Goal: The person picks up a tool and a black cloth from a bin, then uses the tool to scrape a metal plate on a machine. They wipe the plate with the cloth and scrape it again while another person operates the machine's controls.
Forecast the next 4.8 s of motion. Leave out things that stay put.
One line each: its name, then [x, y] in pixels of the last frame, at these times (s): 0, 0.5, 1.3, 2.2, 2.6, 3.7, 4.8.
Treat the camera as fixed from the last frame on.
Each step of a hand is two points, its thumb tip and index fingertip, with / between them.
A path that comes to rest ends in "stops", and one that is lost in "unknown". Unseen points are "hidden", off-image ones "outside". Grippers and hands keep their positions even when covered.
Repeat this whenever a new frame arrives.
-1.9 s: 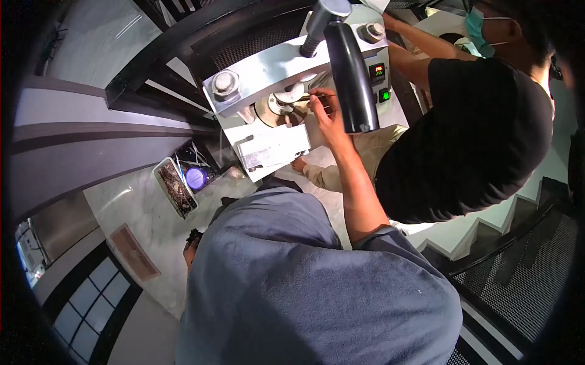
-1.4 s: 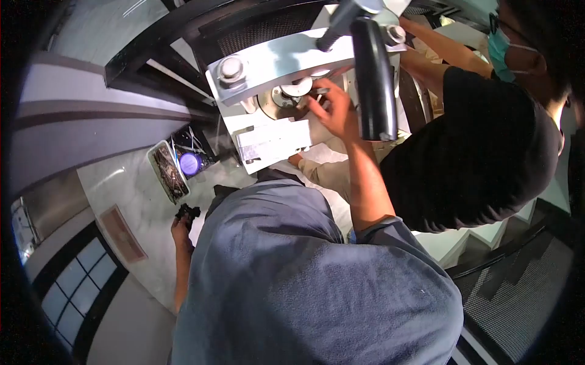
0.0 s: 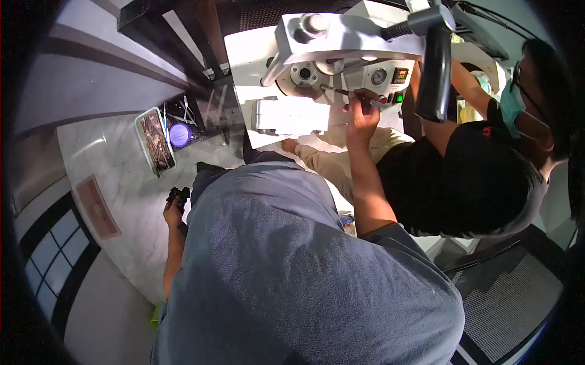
thin metal tool: [352, 95] [345, 104] [331, 122] [331, 122] [331, 121] [331, 99] [347, 105]
black cloth: [178, 197] [194, 120] [274, 129] [275, 127] [274, 127] [265, 142] [266, 140]
left hand: [176, 194]/[176, 194] [195, 130]/[189, 110] [268, 140]/[280, 94] [265, 135]/[278, 95] [262, 137]/[278, 96] [265, 146]/[262, 107] [251, 151]/[259, 104]
right hand: [350, 92]/[355, 90] [358, 108]/[347, 99] [324, 105]/[323, 98] [324, 104]/[322, 98] [324, 104]/[323, 98] [332, 98]/[330, 89] [341, 98]/[336, 91]

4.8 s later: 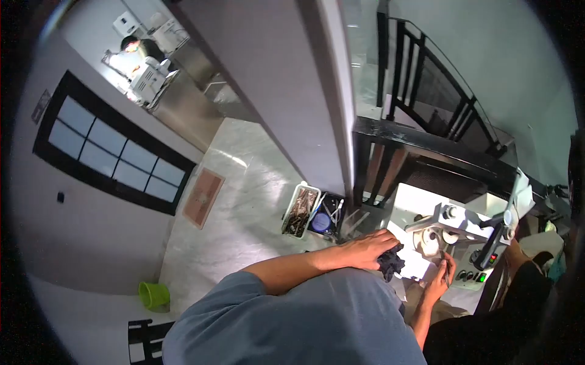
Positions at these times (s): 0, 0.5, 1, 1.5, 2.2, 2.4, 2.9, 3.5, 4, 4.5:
left hand: [377, 263]/[400, 238] [395, 269]/[409, 232] [388, 273]/[405, 235] stops

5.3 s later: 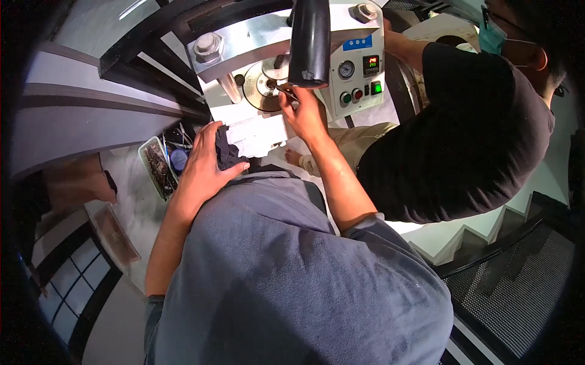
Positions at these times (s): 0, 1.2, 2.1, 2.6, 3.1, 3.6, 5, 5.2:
thin metal tool: [287, 92] [313, 98] [288, 120] stops
left hand: [242, 163]/[219, 120] [243, 160]/[227, 103] [245, 161]/[237, 103] [246, 163]/[239, 107] [246, 161]/[240, 114] stops
right hand: [279, 97]/[284, 88] [308, 103]/[310, 95] [269, 111]/[286, 100] [268, 112]/[283, 101] stops

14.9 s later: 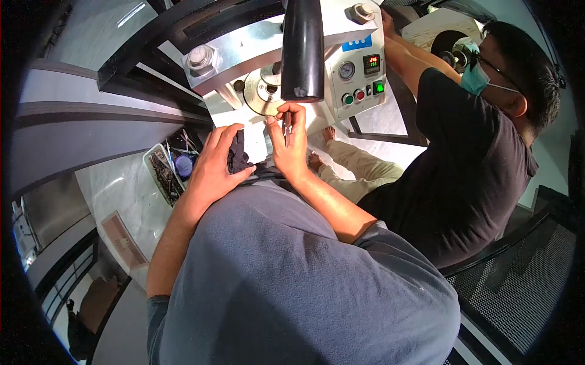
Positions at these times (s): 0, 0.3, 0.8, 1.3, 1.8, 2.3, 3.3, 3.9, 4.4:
thin metal tool: [287, 126] [288, 126] [288, 127] [290, 99] [285, 110] stops
black cloth: [238, 153] [238, 153] [238, 154] [238, 154] [237, 156] hidden hidden [251, 151] [256, 153]
right hand: [269, 118]/[280, 108] [269, 118]/[280, 108] [269, 118]/[280, 108] [286, 107]/[285, 100] [274, 113]/[275, 106] stops

